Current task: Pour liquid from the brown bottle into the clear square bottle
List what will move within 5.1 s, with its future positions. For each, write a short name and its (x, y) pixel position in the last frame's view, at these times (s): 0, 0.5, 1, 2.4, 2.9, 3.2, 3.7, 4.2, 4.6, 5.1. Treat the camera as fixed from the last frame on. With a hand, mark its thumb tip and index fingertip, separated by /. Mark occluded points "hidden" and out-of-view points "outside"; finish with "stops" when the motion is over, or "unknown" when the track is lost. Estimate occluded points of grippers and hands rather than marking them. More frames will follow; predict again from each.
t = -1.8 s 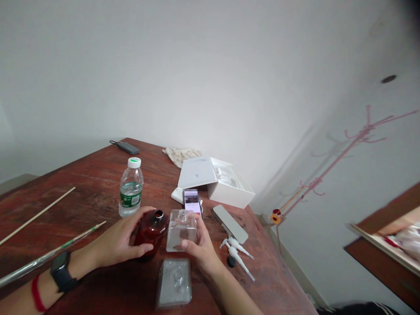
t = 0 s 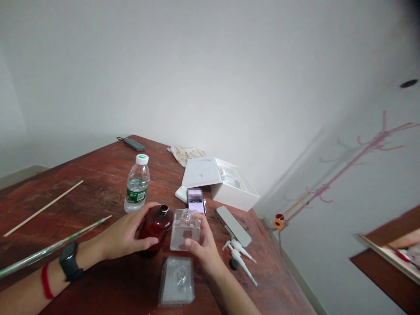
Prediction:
brown bottle: (157, 227) (157, 228) (157, 229) (158, 223) (157, 221) (157, 219) (157, 219) (162, 218) stops
small clear square bottle: (186, 230) (187, 230) (186, 229) (183, 226) (176, 227) (171, 227) stops
left hand: (157, 240)/(161, 209) (156, 239)/(160, 208) (157, 239)/(162, 209) (157, 234)/(157, 203) (156, 228)/(156, 201) (156, 224)/(154, 200) (157, 224)/(156, 199) (157, 223)/(154, 192) (145, 214)/(150, 198) (151, 221)/(158, 206)
right hand: (185, 245)/(190, 220) (185, 244)/(190, 221) (185, 245)/(190, 221) (180, 238)/(192, 210) (176, 239)/(187, 213) (175, 241)/(186, 212) (174, 240)/(186, 213) (172, 241)/(184, 213) stops

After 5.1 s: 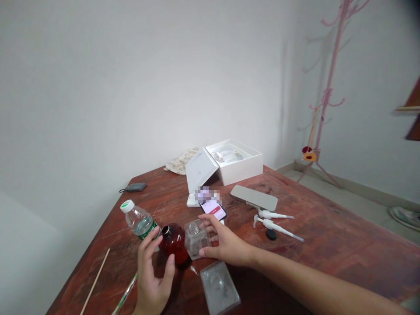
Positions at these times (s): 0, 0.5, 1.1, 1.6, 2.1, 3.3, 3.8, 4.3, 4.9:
brown bottle: (175, 244) (173, 244) (172, 244) (173, 244) (174, 246) hidden hidden hidden (182, 257)
large clear square bottle: (219, 288) (219, 288) (219, 288) (219, 288) (219, 288) hidden hidden (209, 267) (208, 276)
left hand: (167, 254)/(162, 238) (175, 247)/(159, 228) (172, 246)/(157, 228) (173, 247)/(158, 227) (178, 247)/(162, 226) unknown
right hand: (197, 261)/(198, 222) (198, 260)/(198, 222) (201, 259)/(202, 225) (208, 258)/(200, 224) (210, 254)/(197, 223) unknown

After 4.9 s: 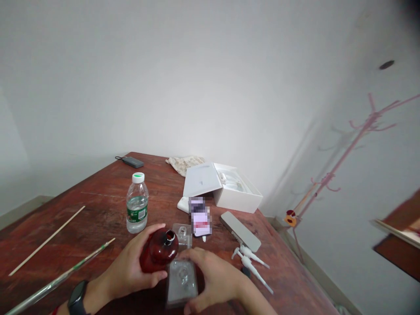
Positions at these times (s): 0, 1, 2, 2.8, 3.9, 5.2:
left hand: (161, 270)/(163, 227) (166, 274)/(166, 225) (164, 266)/(165, 222) (162, 259)/(163, 219) stops

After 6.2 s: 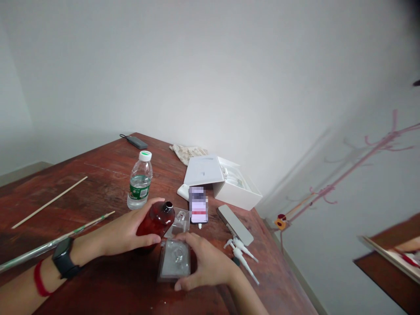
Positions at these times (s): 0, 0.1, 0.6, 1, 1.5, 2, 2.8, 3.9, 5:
right hand: (176, 303)/(171, 242) (176, 304)/(170, 242) (175, 304)/(170, 240) (175, 304)/(170, 241) (176, 304)/(169, 241) (176, 308)/(170, 240) outside/(169, 241) (175, 311)/(169, 241) (174, 308)/(167, 243)

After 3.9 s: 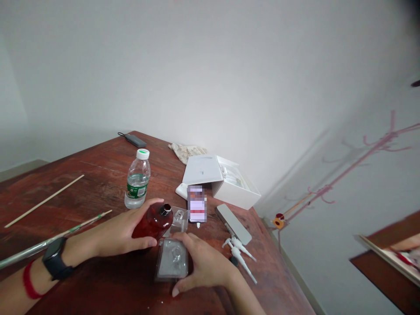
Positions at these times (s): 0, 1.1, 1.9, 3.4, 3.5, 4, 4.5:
large clear square bottle: (172, 260) (171, 262) (168, 265) (168, 264) (168, 265) (174, 257) (186, 250)
left hand: (157, 242)/(163, 202) (155, 240)/(161, 200) (155, 238)/(161, 200) (156, 237)/(162, 201) (155, 238)/(162, 201) (155, 239)/(161, 201) (153, 253)/(163, 207)
right hand: (172, 311)/(166, 240) (170, 309)/(164, 243) (167, 313)/(160, 244) outside/(161, 244) outside/(160, 245) (171, 307)/(176, 239) (183, 298)/(185, 228)

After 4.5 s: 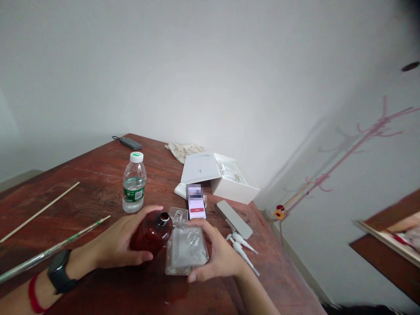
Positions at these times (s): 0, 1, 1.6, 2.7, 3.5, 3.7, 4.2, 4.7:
large clear square bottle: (186, 249) (184, 243) (181, 241) (178, 240) stops
left hand: (153, 255)/(161, 208) (151, 254)/(158, 211) (154, 247)/(157, 207) (153, 240)/(157, 205) (152, 236)/(155, 204) stops
right hand: (186, 296)/(185, 228) (179, 274)/(184, 225) (174, 271)/(184, 223) stops

